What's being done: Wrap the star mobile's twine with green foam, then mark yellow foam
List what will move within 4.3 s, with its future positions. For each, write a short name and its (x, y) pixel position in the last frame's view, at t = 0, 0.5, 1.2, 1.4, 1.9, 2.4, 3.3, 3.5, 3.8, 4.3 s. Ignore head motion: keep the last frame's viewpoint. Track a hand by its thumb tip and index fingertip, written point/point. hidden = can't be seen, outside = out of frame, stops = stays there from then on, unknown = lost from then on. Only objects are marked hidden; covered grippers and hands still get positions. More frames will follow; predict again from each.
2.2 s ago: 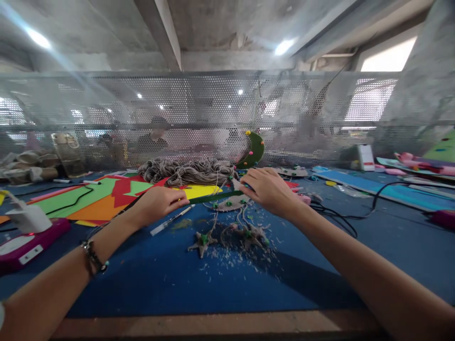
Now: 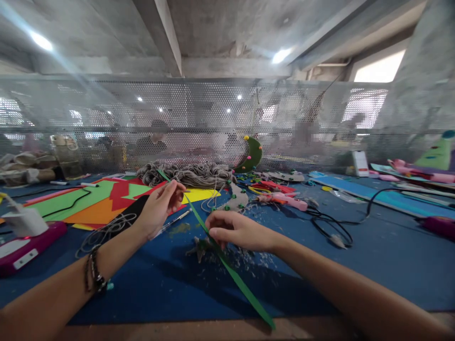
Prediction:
green foam strip: (215, 244) (215, 279) (222, 276) (226, 278) (215, 275) (197, 276) (233, 277) (235, 277) (232, 278) (230, 281)
left hand: (179, 180)/(185, 191) (223, 220)/(217, 236) (225, 226)/(221, 241) (225, 226)/(223, 243) (224, 224)/(221, 234) (220, 217)/(217, 220) (214, 207)/(213, 219) (215, 208)/(211, 221) (213, 207)/(208, 221) (216, 210)/(211, 226)
right hand: (209, 232)/(210, 234) (213, 208)/(219, 218) (216, 208)/(223, 221) (216, 209)/(224, 221) (218, 205)/(226, 219) (217, 211)/(225, 223) (213, 209)/(223, 223) (212, 210)/(222, 223) (213, 212)/(222, 223) (214, 208)/(224, 227)

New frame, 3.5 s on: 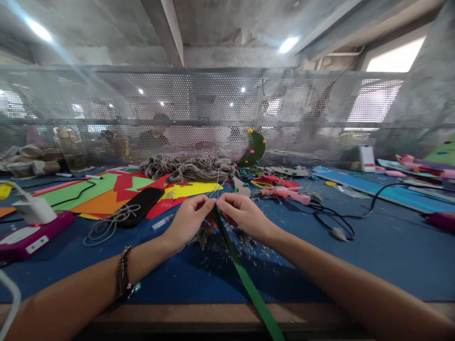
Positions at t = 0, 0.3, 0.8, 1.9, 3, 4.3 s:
green foam strip: (238, 265) (235, 266) (233, 269) (217, 270) (232, 266) (234, 257)
left hand: (219, 199)/(215, 212) (217, 198)/(212, 212) (220, 202)/(214, 217) (217, 201)/(213, 218) (220, 206)/(218, 218) (217, 208)/(211, 221)

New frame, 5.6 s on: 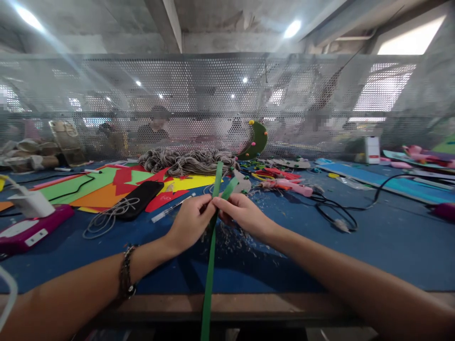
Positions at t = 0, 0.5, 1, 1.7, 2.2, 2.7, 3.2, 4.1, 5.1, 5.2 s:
green foam strip: (213, 246) (214, 237) (210, 237) (220, 238) (217, 235) (217, 235) (210, 235) (213, 231) (219, 226) (220, 223)
second green foam strip: (215, 201) (210, 214) (210, 217) (216, 217) (212, 219) (215, 202) (210, 217) (209, 219) (213, 208) (213, 210)
left hand: (218, 199)/(212, 216) (215, 195)/(211, 212) (216, 196)/(213, 212) (218, 197)/(215, 213) (214, 195)/(208, 210) (217, 202)/(214, 216) (212, 196)/(201, 210) (211, 193)/(202, 212) (217, 201)/(207, 218) (215, 200)/(205, 217)
right hand: (213, 199)/(226, 220) (215, 196)/(224, 213) (215, 197)/(224, 213) (218, 191)/(223, 209) (215, 198)/(222, 216) (218, 193)/(225, 215) (215, 199)/(223, 219) stops

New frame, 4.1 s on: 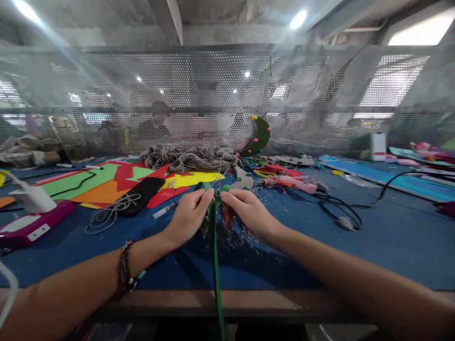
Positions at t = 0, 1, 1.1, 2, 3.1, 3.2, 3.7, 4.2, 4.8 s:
green foam strip: (216, 227) (222, 223) (223, 220) (223, 218) (220, 216) (220, 216) (227, 210) stops
second green foam strip: (212, 216) (216, 204) (215, 207) (217, 207) (215, 201) (215, 201) (214, 193) stops
left hand: (214, 190)/(204, 209) (219, 197)/(210, 214) (218, 196)/(207, 213) (219, 197)/(210, 215) (220, 196)/(211, 213) (220, 195)/(212, 212) (222, 198)/(215, 214) (220, 196)/(212, 212) (220, 200)/(213, 213)

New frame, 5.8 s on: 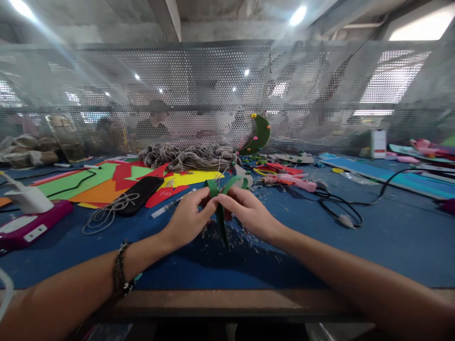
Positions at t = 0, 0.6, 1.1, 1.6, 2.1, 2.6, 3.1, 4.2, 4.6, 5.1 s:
green foam strip: (224, 194) (225, 192) (222, 190) (226, 186) (226, 191) (226, 187) (236, 195) (221, 183) (234, 173) (240, 173)
second green foam strip: (212, 189) (209, 189) (210, 184) (200, 191) (207, 186) (211, 186) (209, 184) (209, 184) (195, 178) (196, 205)
left hand: (219, 198)/(216, 209) (218, 196)/(219, 208) (217, 194)/(216, 207) (221, 200)/(218, 207) (217, 199)/(212, 208) (216, 198)/(208, 213) (213, 192)/(201, 208) (217, 194)/(205, 209) (204, 182)/(197, 198) (204, 162)/(195, 178)
right hand: (219, 195)/(227, 209) (222, 191)/(228, 208) (219, 198)/(226, 212) (223, 189)/(230, 205) (217, 201)/(227, 215) (219, 199)/(225, 215) (216, 201)/(224, 215) (221, 192)/(229, 210) (236, 177)/(241, 192) (238, 172)/(241, 185)

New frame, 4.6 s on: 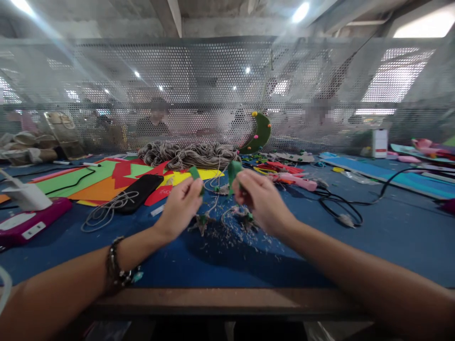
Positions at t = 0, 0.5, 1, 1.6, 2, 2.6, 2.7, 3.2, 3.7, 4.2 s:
green foam strip: (234, 171) (240, 171) (239, 163) (210, 151) (215, 152) (214, 157) (213, 158) (222, 158) (221, 158) (225, 157)
second green foam strip: (195, 176) (195, 203) (193, 199) stops
left hand: (204, 180)/(196, 196) (204, 160)/(195, 177) (205, 135)/(207, 142) (215, 148)/(214, 156) (220, 138)/(214, 159) (217, 145)/(217, 140) (219, 146)/(216, 145) (222, 148)/(217, 150) (220, 148)/(218, 144) (221, 148)/(218, 151)
right hand: (236, 175)/(241, 191) (239, 171)/(241, 184) (237, 156)/(238, 163) (232, 135)/(233, 138) (220, 150)/(217, 147) (221, 147)/(222, 149) (221, 147)/(221, 149) (224, 141)/(224, 145) (222, 144)/(222, 148) (223, 142)/(220, 146)

